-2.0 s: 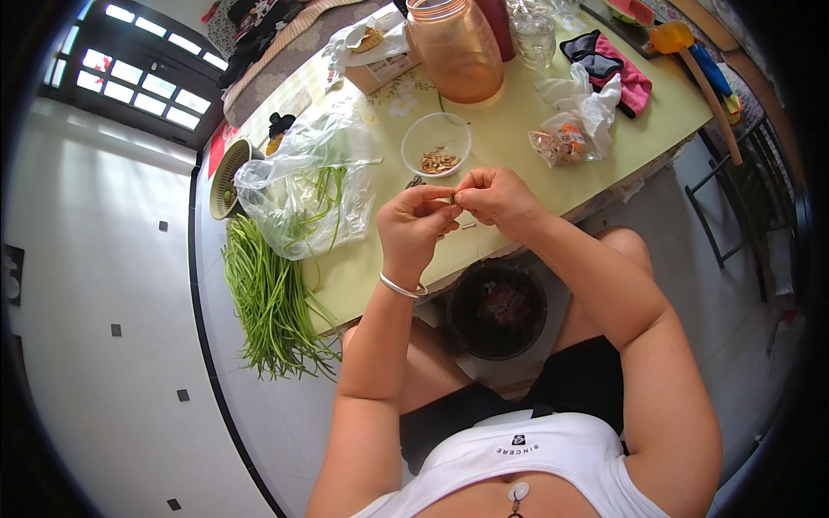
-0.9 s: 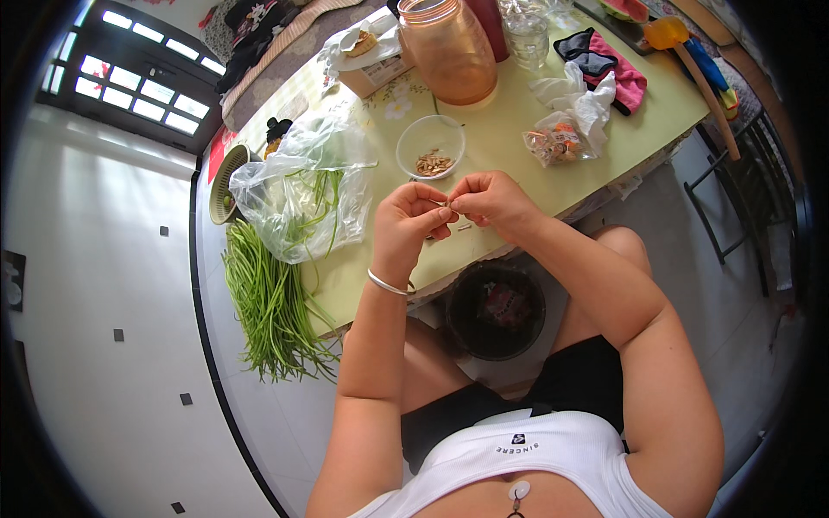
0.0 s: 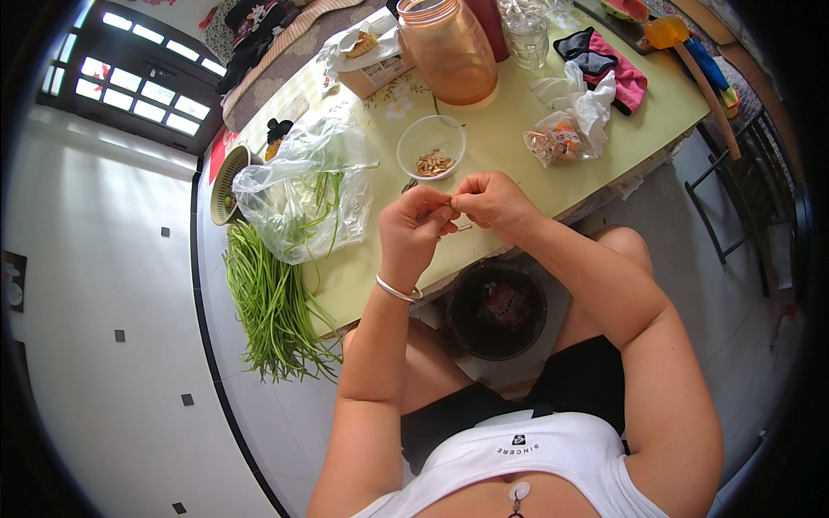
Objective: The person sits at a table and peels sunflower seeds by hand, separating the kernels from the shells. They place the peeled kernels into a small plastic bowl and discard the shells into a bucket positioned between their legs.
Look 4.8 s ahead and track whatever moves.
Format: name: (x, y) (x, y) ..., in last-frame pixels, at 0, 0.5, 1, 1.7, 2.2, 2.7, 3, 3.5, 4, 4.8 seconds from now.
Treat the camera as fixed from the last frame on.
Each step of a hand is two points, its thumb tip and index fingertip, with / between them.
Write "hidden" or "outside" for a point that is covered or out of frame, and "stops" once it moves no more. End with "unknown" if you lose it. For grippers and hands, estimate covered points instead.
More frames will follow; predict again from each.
striped sunflower seed: hidden hidden hidden hidden (437, 193) (451, 194) (452, 199) (446, 201) (453, 197) hidden
left hand: (450, 209)/(448, 200) (409, 163)/(408, 158) (432, 221)/(429, 219) (422, 219)/(423, 212) (423, 210)/(431, 199) (448, 200)/(449, 191) (452, 207)/(451, 195) (442, 207)/(441, 194) (446, 202)/(447, 195) (429, 201)/(431, 193)
right hand: (455, 202)/(457, 206) (467, 187)/(463, 187) (468, 192)/(462, 189) (463, 204)/(454, 205) (459, 207)/(450, 209) (453, 196)/(455, 202) (451, 202)/(454, 203) (454, 200)/(455, 202) (459, 201)/(457, 202) (470, 184)/(454, 190)

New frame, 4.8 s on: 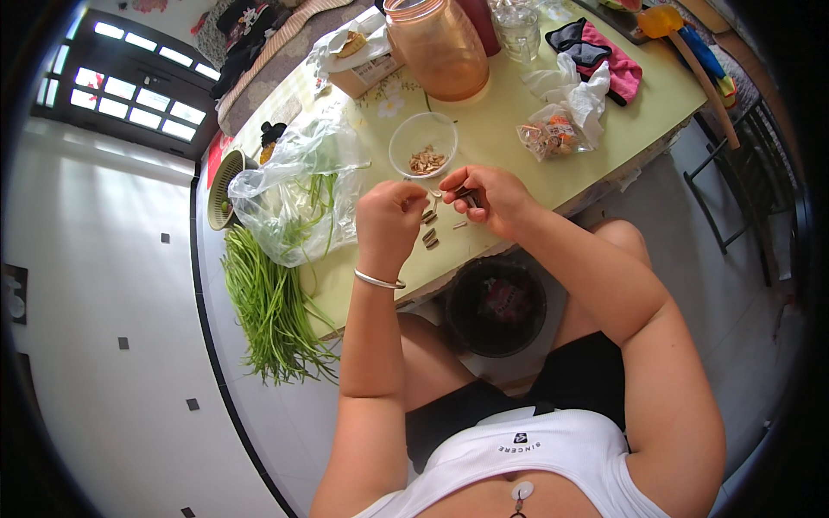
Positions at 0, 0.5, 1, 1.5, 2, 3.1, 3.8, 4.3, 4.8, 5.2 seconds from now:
striped sunflower seed: hidden hidden (444, 191) (445, 195) (439, 196) (446, 199) (436, 197) (426, 186) hidden hidden
left hand: (423, 200)/(424, 192) (421, 214)/(424, 202) (438, 198)/(439, 189) (443, 204)/(441, 191) (439, 203)/(434, 189) (446, 209)/(442, 197) (424, 191)/(423, 189) (422, 187)/(418, 183) (406, 158)/(404, 154) (439, 172)/(444, 166)
right hand: (464, 181)/(448, 187) (450, 191)/(446, 197) (446, 194)/(448, 196) (445, 197)/(448, 200) (446, 196)/(449, 199) (450, 203)/(452, 204) (455, 193)/(450, 193) (448, 197)/(448, 198) (463, 169)/(459, 173) (462, 162)/(452, 179)

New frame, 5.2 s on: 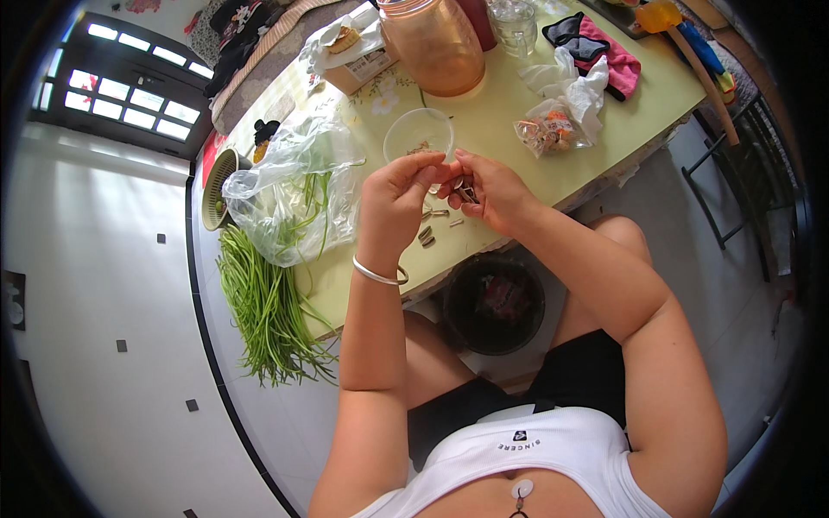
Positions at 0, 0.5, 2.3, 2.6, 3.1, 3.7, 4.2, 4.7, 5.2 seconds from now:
left hand: (433, 169)/(438, 163) (417, 214)/(417, 210) (436, 199)/(434, 185) (428, 196)/(426, 182) (437, 201)/(434, 193) (421, 191)/(419, 187) (396, 163)/(393, 163) (412, 202)/(411, 193) (427, 192)/(426, 182)
right hand: (457, 159)/(447, 176) (443, 187)/(442, 193) (445, 190)/(446, 193) (449, 183)/(448, 183) (444, 195)/(445, 198) (448, 190)/(444, 188) (443, 178)/(441, 187) (442, 180)/(443, 185) (439, 188)/(437, 190)

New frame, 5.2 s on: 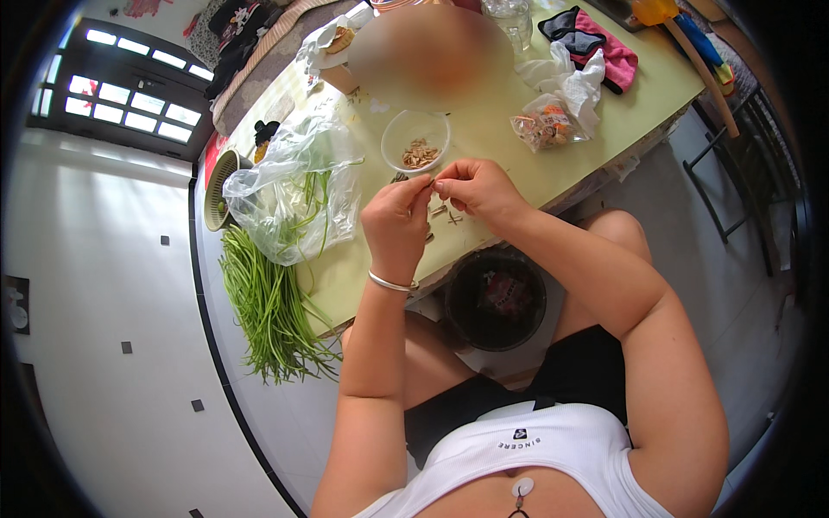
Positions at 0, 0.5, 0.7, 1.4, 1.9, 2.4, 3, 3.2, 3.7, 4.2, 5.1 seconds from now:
left hand: (426, 188)/(424, 179) (440, 192)/(439, 181) (436, 198)/(434, 182) (424, 187)/(419, 179) (389, 153)/(387, 146) (414, 197)/(411, 188) (438, 193)/(436, 181) (439, 194)/(439, 183) (432, 194)/(430, 182) (435, 191)/(433, 187) (422, 175)/(422, 166)
right hand: (438, 185)/(436, 186) (439, 189)/(439, 192) (438, 189)/(438, 192) (452, 180)/(446, 180) (455, 184)/(445, 182) (449, 166)/(445, 181) (441, 185)/(441, 188) (441, 188)/(442, 190) (443, 187)/(445, 189) (444, 190)/(447, 193) (445, 166)/(438, 185)

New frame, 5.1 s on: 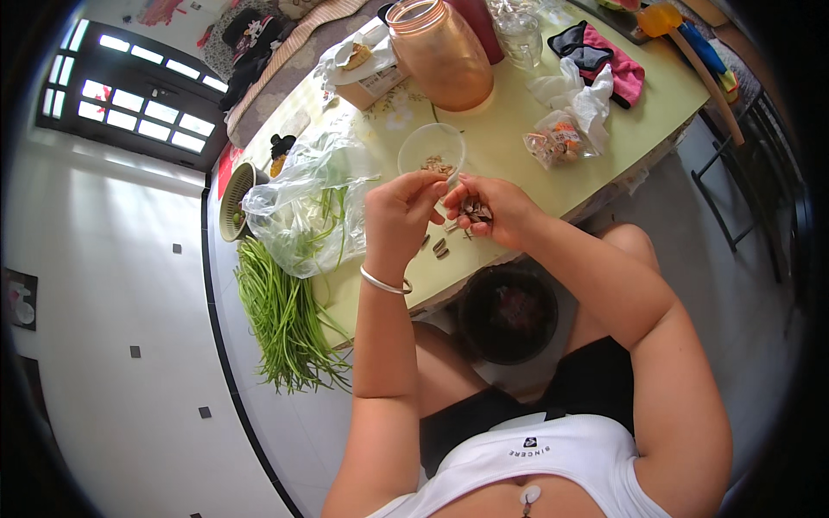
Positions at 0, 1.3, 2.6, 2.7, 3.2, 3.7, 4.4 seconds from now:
striped sunflower seed: hidden (456, 202) (454, 199) (450, 195) (441, 176) hidden hidden
handful of empty sunflower shells: (475, 211) (478, 198) (482, 211) (481, 209) (486, 199) stops
left hand: (439, 191)/(439, 183) (452, 206)/(454, 193) (451, 203)/(448, 194) (444, 197)/(442, 188) (429, 181)/(428, 174) (436, 176)/(436, 172) (436, 174)/(436, 169)
right hand: (461, 182)/(453, 201) (457, 201)/(457, 201) (463, 197)/(465, 198) (466, 194)/(466, 196) (475, 173)/(469, 185) (469, 169)/(475, 183) (473, 172)/(475, 181)

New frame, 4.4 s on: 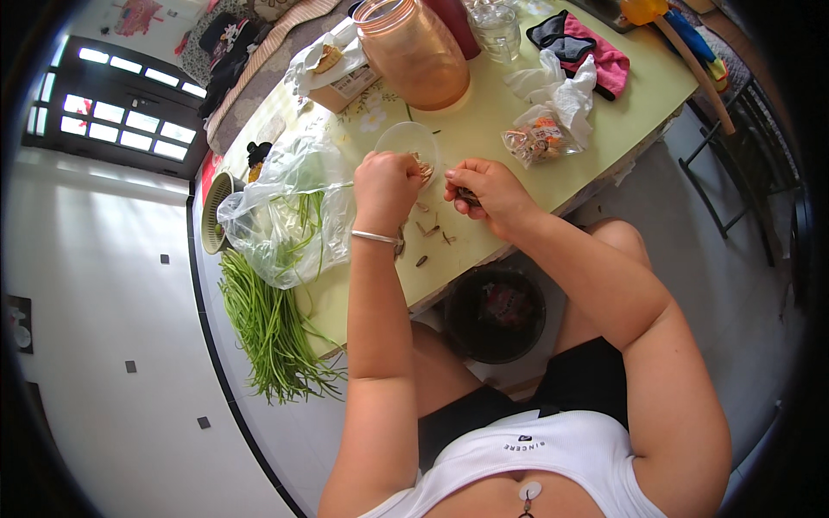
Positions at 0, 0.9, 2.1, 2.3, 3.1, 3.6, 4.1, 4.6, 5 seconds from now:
striped sunflower seed: hidden hidden hidden hidden hidden hidden hidden (408, 221) (426, 217)
handful of empty sunflower shells: (466, 197) (442, 231) (455, 227) (456, 228) (456, 233) hidden hidden hidden hidden
left hand: (413, 176)/(413, 171) (416, 253)/(414, 244) (381, 246)/(378, 250) (374, 246)/(371, 252) (381, 239)/(378, 244) (381, 242)/(377, 248) (367, 246)/(365, 246) (402, 226)/(399, 217) (419, 225)/(418, 215)
right hand: (450, 174)/(453, 183) (439, 214)/(419, 214) (450, 185)/(453, 146) (438, 227)/(429, 192) (437, 228)/(416, 214) (462, 257)/(441, 237) (483, 308)/(443, 299) (428, 228)/(427, 228) (429, 219)/(430, 223)

